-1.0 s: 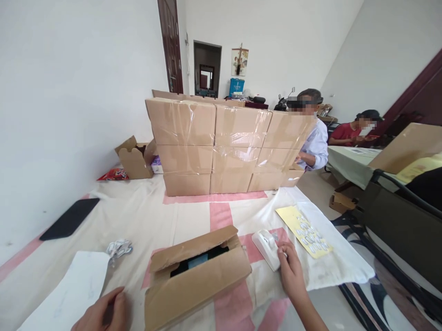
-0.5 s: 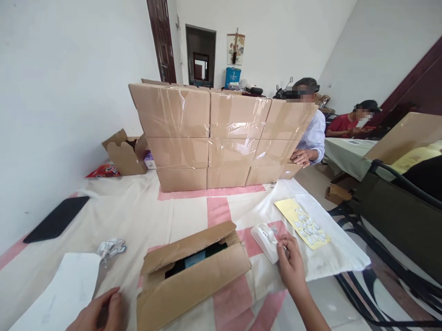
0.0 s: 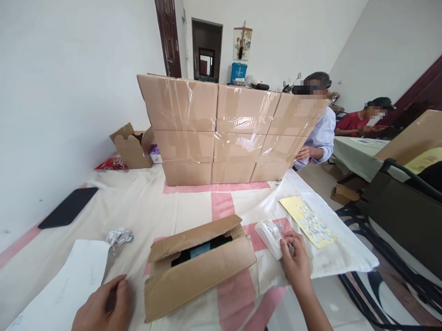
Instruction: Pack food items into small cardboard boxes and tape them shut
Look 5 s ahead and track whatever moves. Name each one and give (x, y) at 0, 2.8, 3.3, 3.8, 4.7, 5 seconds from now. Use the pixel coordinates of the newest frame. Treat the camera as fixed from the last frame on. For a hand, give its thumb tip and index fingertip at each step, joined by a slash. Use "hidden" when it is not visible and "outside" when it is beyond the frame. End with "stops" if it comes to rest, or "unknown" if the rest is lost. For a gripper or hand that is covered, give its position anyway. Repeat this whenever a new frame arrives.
left hand: (125, 281)/(125, 280) (123, 284)/(118, 274) (120, 285)/(121, 276) (119, 284)/(120, 275) (123, 277)/(123, 272) (133, 269)/(124, 274)
right hand: (283, 239)/(284, 245) (287, 246)/(295, 261) (283, 244)/(297, 260) (288, 239)/(293, 254) (291, 241)/(290, 261) (291, 237)/(290, 257)

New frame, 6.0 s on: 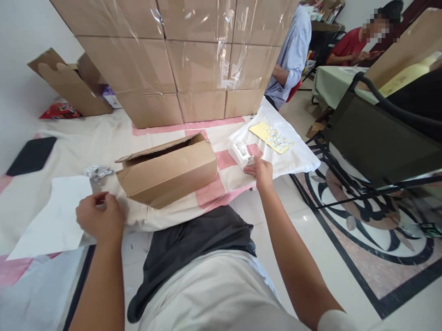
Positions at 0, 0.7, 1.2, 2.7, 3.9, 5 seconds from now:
strip of clear tape: hidden hidden hidden hidden (213, 169) (117, 174)
left hand: (109, 196)/(107, 192) (118, 194)/(111, 189) (117, 196)/(113, 192) (117, 197)/(113, 196) (105, 195)/(107, 191) (103, 166)/(112, 178)
right hand: (252, 154)/(252, 163) (247, 154)/(258, 163) (246, 154)/(256, 164) (248, 164)/(251, 165) (214, 170)/(220, 178) (158, 162)/(152, 147)

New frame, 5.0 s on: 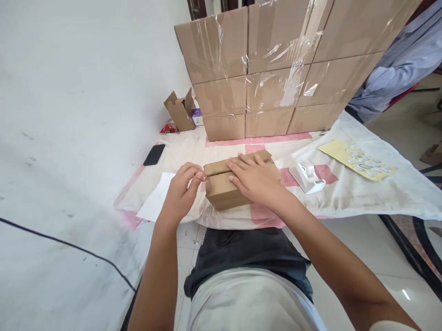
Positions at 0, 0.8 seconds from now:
left hand: (201, 173)/(203, 182) (212, 179)/(208, 179)

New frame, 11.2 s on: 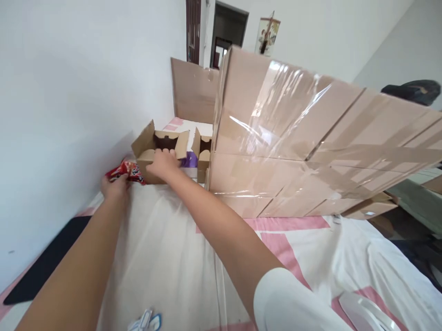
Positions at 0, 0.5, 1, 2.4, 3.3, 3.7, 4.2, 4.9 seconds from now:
cardboard box with printed flaps: (161, 154) (128, 182) outside outside outside outside outside outside
red snack packet: (124, 172) (163, 247) outside outside outside outside outside hidden
left hand: (132, 170)/(127, 170) (101, 220)/(100, 211) outside outside outside outside unknown
right hand: (148, 168)/(155, 160) (109, 237)/(130, 210) outside outside outside outside/(372, 295) outside/(369, 288) outside

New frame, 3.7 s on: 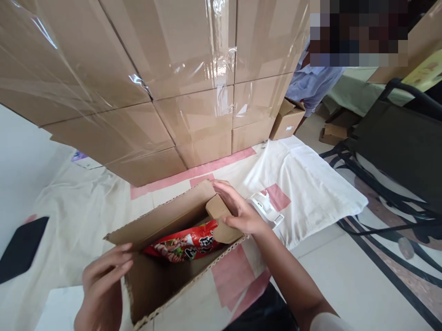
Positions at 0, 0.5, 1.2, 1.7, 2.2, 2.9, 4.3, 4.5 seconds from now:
right hand: (218, 222)/(209, 186) (221, 207)/(214, 183) (222, 216)/(212, 206) (220, 214)/(210, 204) (277, 212)/(271, 202) (271, 212)/(265, 203) (267, 206)/(270, 206) (266, 208)/(270, 208)

